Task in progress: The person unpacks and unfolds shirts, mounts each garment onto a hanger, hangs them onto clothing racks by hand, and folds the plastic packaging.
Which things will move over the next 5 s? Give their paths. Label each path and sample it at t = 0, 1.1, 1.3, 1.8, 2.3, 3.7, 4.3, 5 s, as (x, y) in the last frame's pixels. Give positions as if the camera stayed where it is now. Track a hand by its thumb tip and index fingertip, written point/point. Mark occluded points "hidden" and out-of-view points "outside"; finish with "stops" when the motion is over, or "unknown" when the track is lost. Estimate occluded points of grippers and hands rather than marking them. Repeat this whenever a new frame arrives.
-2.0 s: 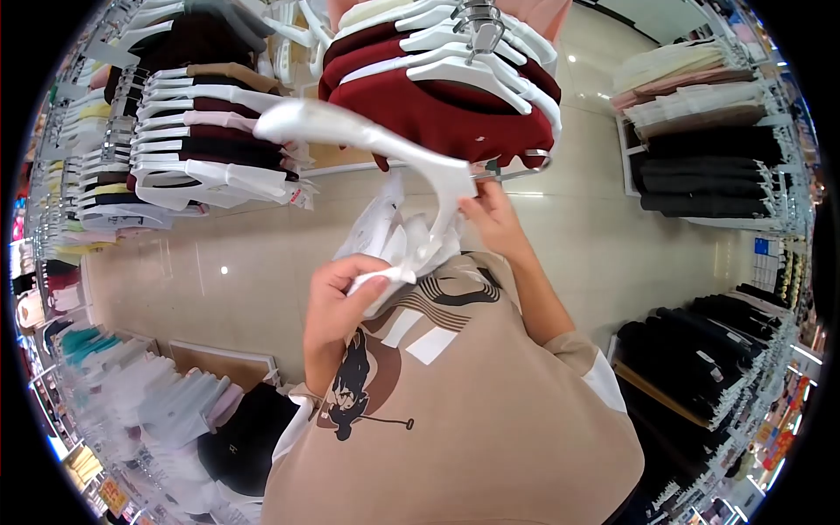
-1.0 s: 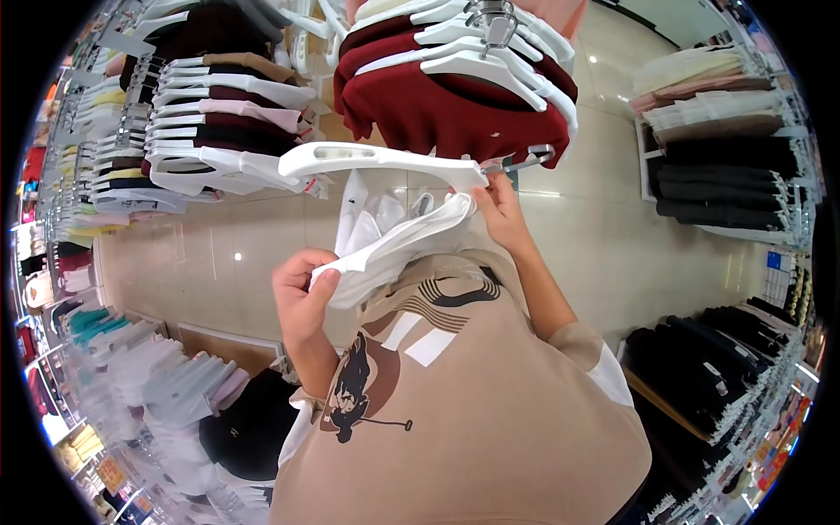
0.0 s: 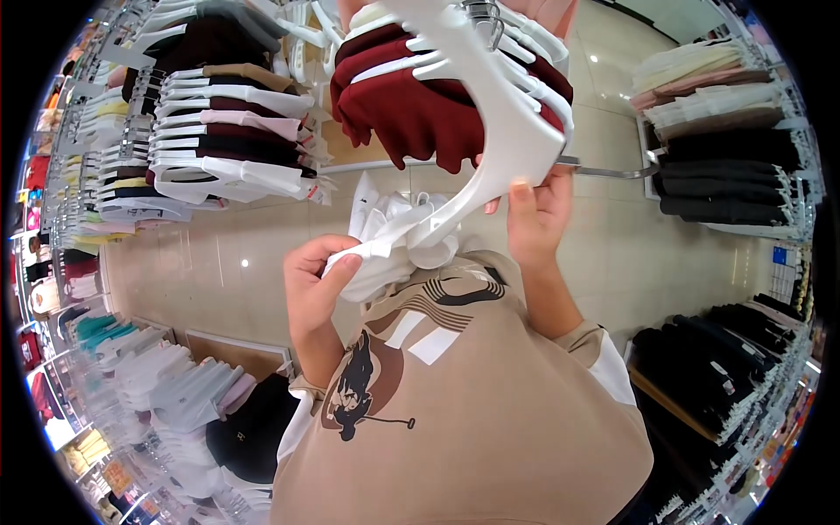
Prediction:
white plastic hanger: (518, 144) (451, 204) (451, 208) (462, 211) (464, 257) (480, 226) (481, 191) (491, 172)
white T-shirt: (400, 247) (411, 240) (414, 243) (412, 248) (417, 267) (429, 235) (437, 216) (454, 189)
clear and white plastic packaging: (369, 206) (363, 219) (362, 220) (396, 210) (388, 221) (364, 245) (369, 245) (339, 243)
left hand: (354, 259)/(359, 248) (310, 277)/(346, 262) (343, 266)/(360, 263) (356, 261)/(373, 255) (314, 259)/(346, 261) (341, 203)/(340, 213) (354, 200)/(349, 215) (402, 207)/(399, 199)
right hand: (514, 180)/(522, 149) (494, 204)/(488, 182) (499, 205)/(493, 179) (510, 229)/(514, 187) (514, 266)/(506, 240) (519, 249)/(521, 228) (515, 214)/(522, 199) (519, 199)/(522, 179)

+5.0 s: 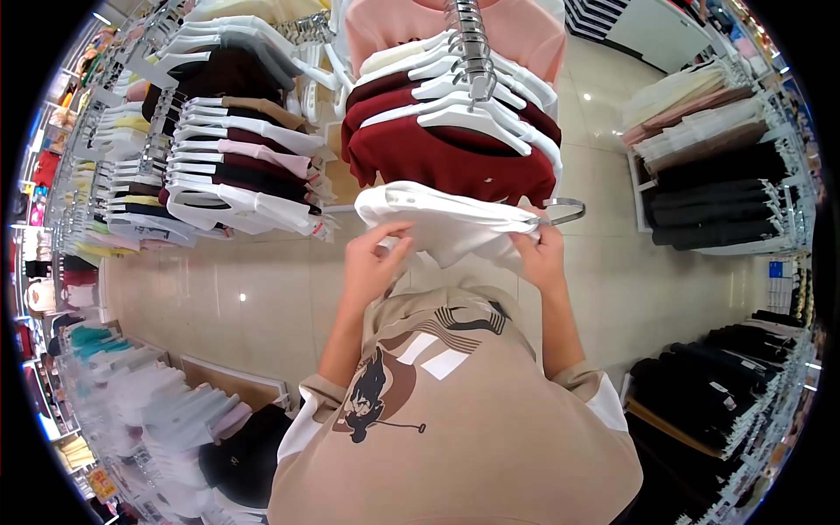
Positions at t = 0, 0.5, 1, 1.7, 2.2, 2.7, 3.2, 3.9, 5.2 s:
white plastic hanger: (486, 210) (546, 185) (542, 194) (486, 143) (460, 132) (472, 133) stops
white T-shirt: (453, 226) (487, 212) (477, 231) (450, 216) (440, 182) (464, 184) (472, 183) (465, 186) (479, 211)
clear and white plastic packaging: (348, 273) (327, 270) (350, 250) (360, 239) (366, 233) (396, 238) (379, 223) (375, 237) (375, 300)
left hand: (406, 241)/(404, 234) (292, 239)/(290, 232) (372, 257)/(371, 221) (404, 210)/(398, 182) (374, 195)/(369, 176) (385, 185)/(383, 165) (390, 179)/(388, 161) (345, 203)/(340, 188) (345, 301)/(349, 295)
right hand: (510, 233)/(513, 215) (594, 197)/(595, 172) (573, 207)/(571, 183) (508, 164)/(508, 150) (471, 147)/(468, 131) (537, 172)/(536, 154) (562, 196)/(561, 179) (575, 201)/(574, 199) (512, 273)/(516, 263)

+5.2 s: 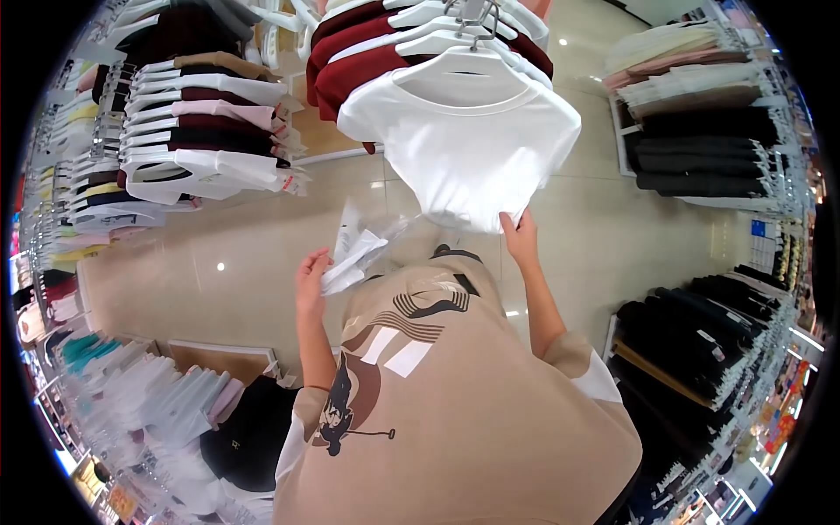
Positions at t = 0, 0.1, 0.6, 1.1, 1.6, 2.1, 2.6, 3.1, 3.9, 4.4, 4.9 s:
white T-shirt: (466, 147) (461, 153) (458, 146) (470, 143) (378, 127) (378, 127) (378, 127) (378, 127) hidden hidden hidden
clear and white plastic packaging: (357, 252) (355, 256) (323, 286) (307, 302) (302, 311) (253, 309) (199, 295) (166, 288) (114, 327) (95, 327) (83, 334)
pale pink collared shirt: hidden hidden hidden hidden hidden hidden hidden hidden (89, 309) (67, 293) (74, 307)
left hand: (324, 257)/(328, 250) (318, 261)/(321, 254) (290, 280)/(290, 270) (286, 304)/(287, 297) (272, 307)/(273, 301) (245, 331)/(245, 327) (183, 309)/(183, 304) (143, 310)/(139, 304) (111, 331)/(111, 330) (96, 330)/(95, 329) (80, 319)/(82, 315)
right hand: (503, 213)/(507, 202) (500, 215)/(504, 205) (507, 188)/(500, 172) (516, 200)/(525, 192) (398, 268)/(394, 263) (289, 312)/(285, 308) (231, 294)/(230, 291) (191, 292)/(192, 290) (80, 298)/(78, 286) (64, 288)/(65, 296) (64, 293)/(69, 297)

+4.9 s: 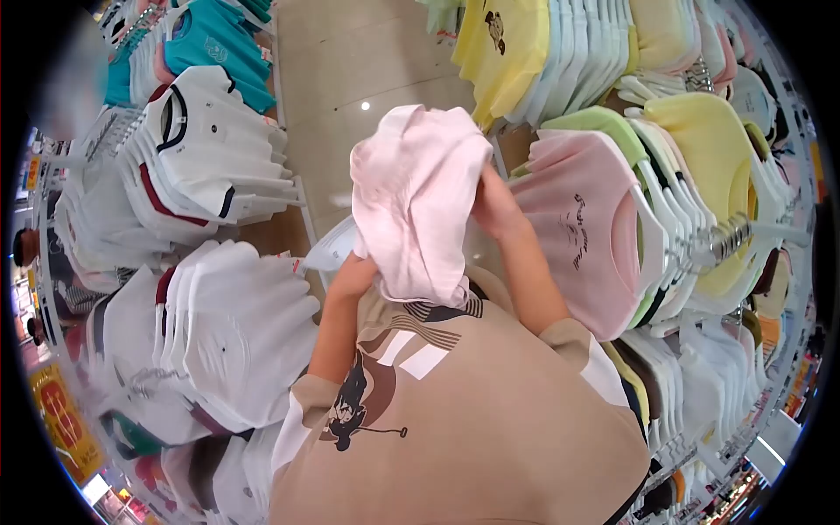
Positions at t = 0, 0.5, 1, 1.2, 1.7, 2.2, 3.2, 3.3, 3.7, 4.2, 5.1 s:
clear and white plastic packaging: (335, 249) (292, 100) (271, 40) (278, 15) outside outside outside outside outside outside outside
pale pink collared shirt: (417, 203) (348, 61) (329, 0) outside outside outside outside outside outside outside outside
left hand: (386, 248)/(388, 218) (332, 64)/(348, 60) (311, 7)/(327, 12) outside/(326, 0) outside outside outside outside outside outside outside
right hand: (471, 156)/(442, 152) (381, 66)/(374, 43) outside outside outside outside outside outside outside outside outside

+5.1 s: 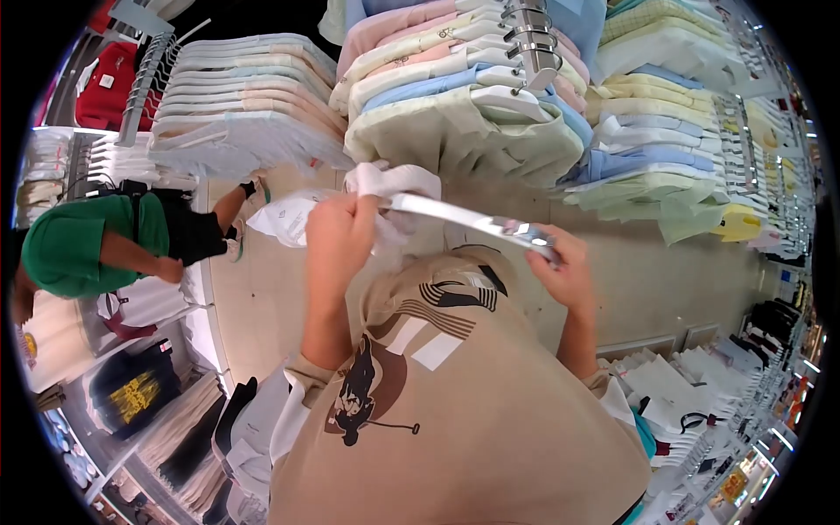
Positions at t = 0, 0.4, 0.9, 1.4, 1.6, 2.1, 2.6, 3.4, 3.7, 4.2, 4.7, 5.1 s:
clear and white plastic packaging: (289, 218) (324, 217) (298, 254) (343, 281) (339, 283) (326, 270) (367, 252) (370, 219) (385, 211) (382, 218) (395, 276) (444, 300)
pale pink collared shirt: (391, 197) (388, 185) (390, 218) (375, 213) (370, 215) (381, 195) (426, 195) (457, 149) (446, 154) (455, 161) (456, 148) (456, 148)
white plastic hanger: (479, 223) (450, 225) (441, 235) (393, 224) (390, 226) (359, 191) (454, 183) (522, 134) (510, 128) (502, 124) stops
left hand: (374, 196)/(374, 215) (456, 265)/(436, 273) (365, 222)/(363, 201) (322, 226)/(321, 207) (318, 230)/(313, 215) (293, 226)/(285, 213) (381, 194)/(382, 174) (438, 142)/(429, 122) (397, 148)/(387, 127) (369, 176)/(354, 157) (384, 254)/(389, 253) (428, 289)/(429, 280)
right hand: (528, 253)/(527, 232) (470, 235)/(469, 213) (505, 228)/(491, 210) (466, 214)/(461, 186) (450, 204)/(449, 202) (481, 207)/(484, 208) (523, 207)/(528, 178) (552, 160)/(557, 138) (542, 161)/(547, 125) (561, 164)/(563, 138) (521, 255)/(528, 234) (484, 298)/(485, 287)

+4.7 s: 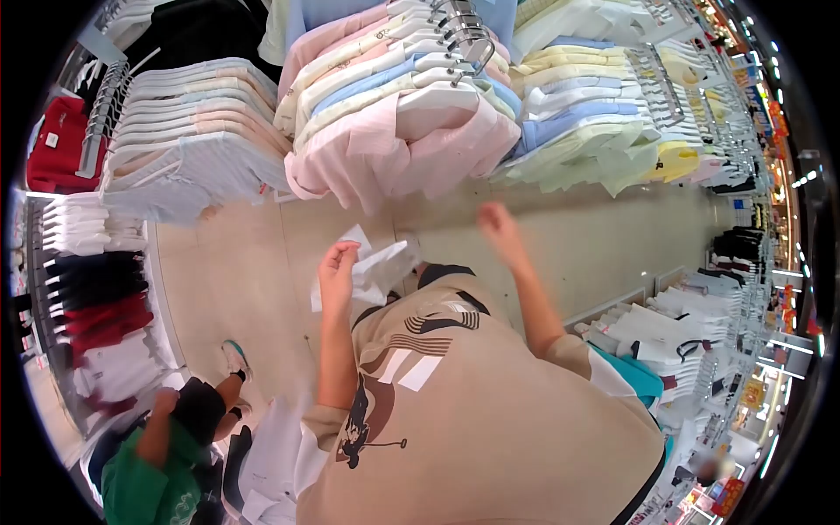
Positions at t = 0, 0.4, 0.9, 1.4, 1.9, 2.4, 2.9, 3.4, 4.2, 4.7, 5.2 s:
clear and white plastic packaging: (367, 269) (419, 283) (562, 260) (623, 266) (665, 250) (676, 235) (702, 235) (716, 233) (723, 218) (728, 216) (734, 211)
left hand: (353, 249)/(357, 248) (404, 270)/(402, 262) (521, 255)/(511, 241) (595, 242)/(591, 234) (657, 231)/(653, 227) (673, 228)/(675, 222) (703, 229)/(700, 229) (718, 223)/(717, 221) (724, 213)/(721, 212) (730, 208)/(728, 207) (737, 209)/(734, 208)
right hand: (480, 225)/(483, 206) (456, 276)/(454, 266) (583, 267)/(582, 265) (648, 280)/(648, 280) (676, 276)/(676, 277) (681, 256)/(681, 255) (710, 253)/(711, 257) (713, 243)/(711, 243) (723, 225)/(720, 226) (727, 232)/(725, 233) (732, 223)/(732, 223)

